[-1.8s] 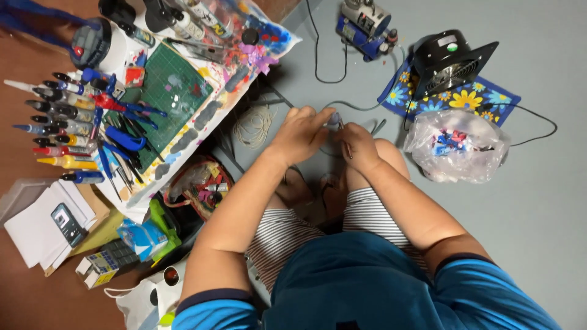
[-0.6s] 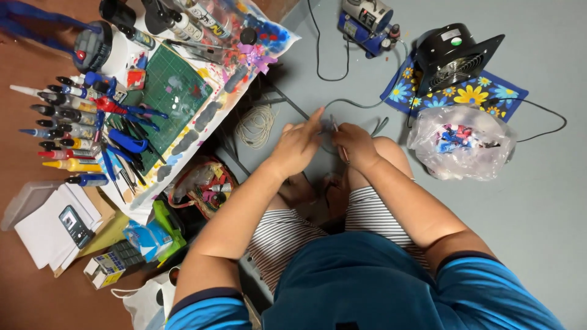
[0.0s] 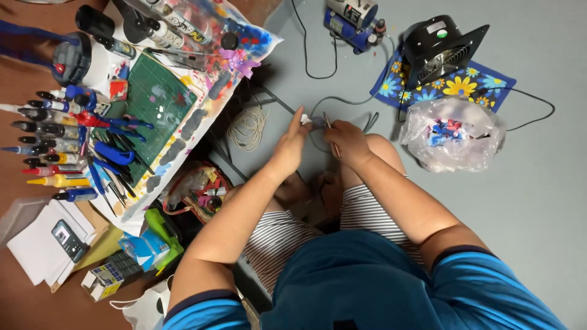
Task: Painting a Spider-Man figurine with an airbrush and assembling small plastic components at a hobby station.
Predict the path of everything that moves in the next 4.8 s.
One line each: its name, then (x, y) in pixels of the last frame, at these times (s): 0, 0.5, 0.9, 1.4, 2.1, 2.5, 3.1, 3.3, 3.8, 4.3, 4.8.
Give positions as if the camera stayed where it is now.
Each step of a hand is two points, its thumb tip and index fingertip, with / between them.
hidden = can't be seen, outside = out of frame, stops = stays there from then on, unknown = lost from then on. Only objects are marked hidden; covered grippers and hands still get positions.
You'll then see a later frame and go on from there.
paint-stained tissue wad: (305, 119) (307, 122) (307, 124) (309, 127) (311, 131) (311, 124) (305, 127) (303, 128) (299, 130) (295, 132) (303, 137)
left hand: (301, 136)/(301, 112) (308, 138)/(311, 115) (302, 127)/(298, 116) (304, 158)/(317, 135) (311, 144)/(308, 114) (306, 125)/(295, 117) (300, 141)/(309, 116) (308, 153)/(314, 123) (311, 154)/(315, 123) (308, 156)/(310, 127) (294, 144)/(301, 141)
right hand: (329, 142)/(333, 145) (324, 143)/(331, 143) (323, 131)/(327, 135) (326, 150)/(330, 149) (322, 144)/(329, 146) (321, 140)/(327, 143) (323, 146)/(328, 143) stops

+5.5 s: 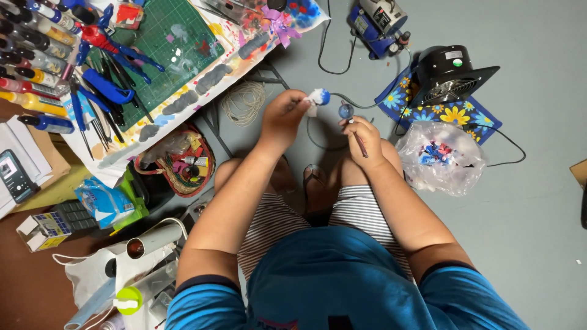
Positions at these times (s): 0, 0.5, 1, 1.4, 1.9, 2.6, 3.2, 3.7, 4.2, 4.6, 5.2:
silver airbrush with blue cup: (352, 125) (350, 116) (347, 112) (386, 98) (464, 164) (445, 166) stops
paint-stained tissue wad: (317, 99) (345, 106) (456, 148) (497, 145) hidden hidden hidden hidden hidden hidden hidden
left hand: (310, 102)/(312, 101) (338, 112)/(340, 110) (450, 141)/(447, 149) (478, 134)/(490, 138) (506, 240)/(506, 234) (460, 227)/(459, 221) (403, 192)/(398, 199) (235, 141)/(240, 139) (240, 140)/(243, 137) stops
right hand: (348, 126)/(345, 134) (352, 122)/(346, 121) (367, 117)/(362, 115) (381, 108)/(378, 103) (459, 164)/(463, 161) (442, 165)/(446, 164) (443, 167)/(447, 164) (442, 162)/(446, 160) stops

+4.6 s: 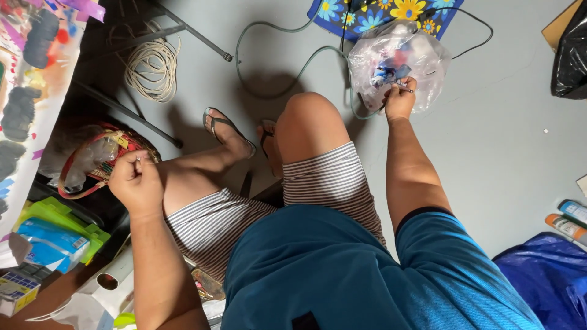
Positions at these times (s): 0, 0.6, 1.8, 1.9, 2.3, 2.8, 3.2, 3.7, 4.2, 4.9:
silver airbrush with blue cup: (398, 83) (396, 83) (400, 79) (395, 77) (388, 94) (390, 113) (383, 114) (378, 78) (292, 103) outside
left hand: (142, 156)/(145, 152) (143, 156)/(147, 154) (144, 157)/(147, 154) (143, 158)/(147, 154) (145, 158)/(148, 153) (142, 158)/(145, 153) (141, 157)/(146, 152) (140, 152)/(153, 137) outside outside
right hand: (396, 84)/(401, 80) (394, 84)/(399, 80) (395, 82)/(397, 78) (397, 83)/(400, 79) (388, 95)/(386, 93) (381, 111)/(377, 106) (376, 113)/(373, 107) (363, 80)/(364, 86) (284, 100)/(278, 96) (78, 13)/outside

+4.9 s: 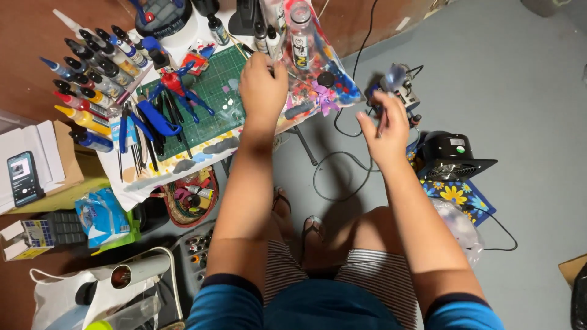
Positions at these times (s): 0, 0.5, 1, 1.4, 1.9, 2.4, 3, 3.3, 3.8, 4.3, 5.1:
silver airbrush with blue cup: (389, 92) (330, 29) (342, 21) (378, 37) (400, 49) (404, 52) (366, 34) (334, 15) (327, 21) (383, 97) (394, 148)
clear plastic pipette: (275, 69) (288, 11) (292, 17) (340, 49) hidden hidden (316, 37) (266, 31) (272, 38) (341, 64) hidden
clear thinner bottle: (301, 39) (305, 29) (324, 19) (354, 51) (375, 69) (378, 71) (343, 52) (314, 32) (308, 33) (310, 50) (310, 50)
left hand: (275, 66)/(272, 67) (282, 32)/(285, 32) (279, 35)/(270, 35) (316, 49)/(321, 49) (344, 66)/(348, 75) (345, 64)/(351, 74) (300, 45)/(295, 39) (253, 44)/(252, 40) (258, 49)/(260, 44) (323, 68)/(328, 61) (390, 117)/(383, 127)
right hand: (358, 113)/(373, 95) (298, 48)/(311, 16) (313, 38)/(330, 5) (353, 67)/(363, 32) (369, 81)/(384, 49) (372, 82)/(387, 51) (331, 69)/(347, 37) (306, 49)/(318, 20) (299, 49)/(313, 25) (361, 108)/(369, 100) (371, 153)/(379, 148)

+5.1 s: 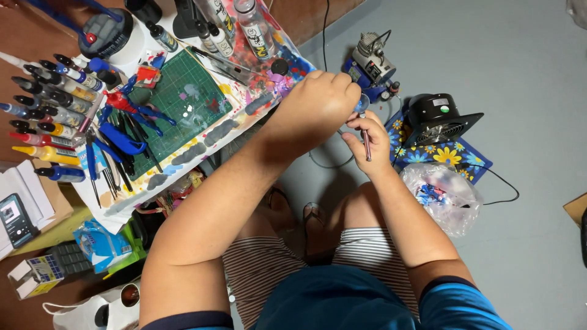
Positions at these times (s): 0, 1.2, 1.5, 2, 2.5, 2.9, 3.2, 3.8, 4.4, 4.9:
silver airbrush with blue cup: (363, 123) (393, 144) (401, 148) (397, 161) (391, 164) (392, 165) (402, 166) (389, 158) (410, 169) (459, 218)
clear plastic pipette: hidden (252, 89) (243, 54) hidden hidden hidden hidden hidden hidden hidden
left hand: (344, 93)/(340, 105) (257, 102)/(251, 101) (249, 71)/(244, 64) (275, 180)/(266, 182) (252, 183)/(246, 191) (251, 184)/(246, 192) (251, 183)/(249, 185) (247, 187)/(250, 183) (252, 187)/(248, 185) (255, 188)/(253, 187)
right hand: (342, 132)/(349, 125) (389, 144)/(382, 150) (393, 152)/(388, 155) (387, 162)/(386, 166) (380, 167)/(380, 173) (379, 170)/(381, 175) (388, 168)/(390, 168) (382, 162)/(383, 165) (400, 168)/(396, 166) (455, 219)/(462, 217)

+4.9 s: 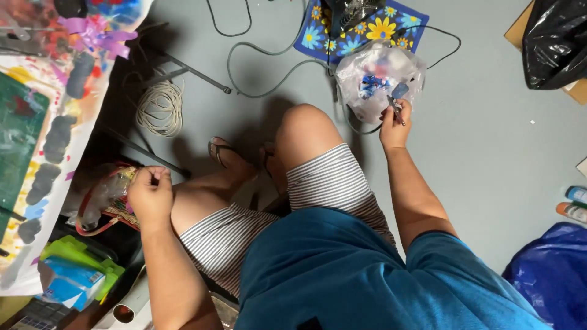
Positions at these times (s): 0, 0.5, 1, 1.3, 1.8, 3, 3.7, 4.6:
silver airbrush with blue cup: (394, 104) (383, 89) (384, 90) (381, 90) stops
right hand: (390, 106)/(397, 101) (382, 90)/(385, 86) (382, 92)/(386, 89) (379, 92)/(384, 88) (379, 94)/(382, 89) (372, 96)/(376, 92) stops

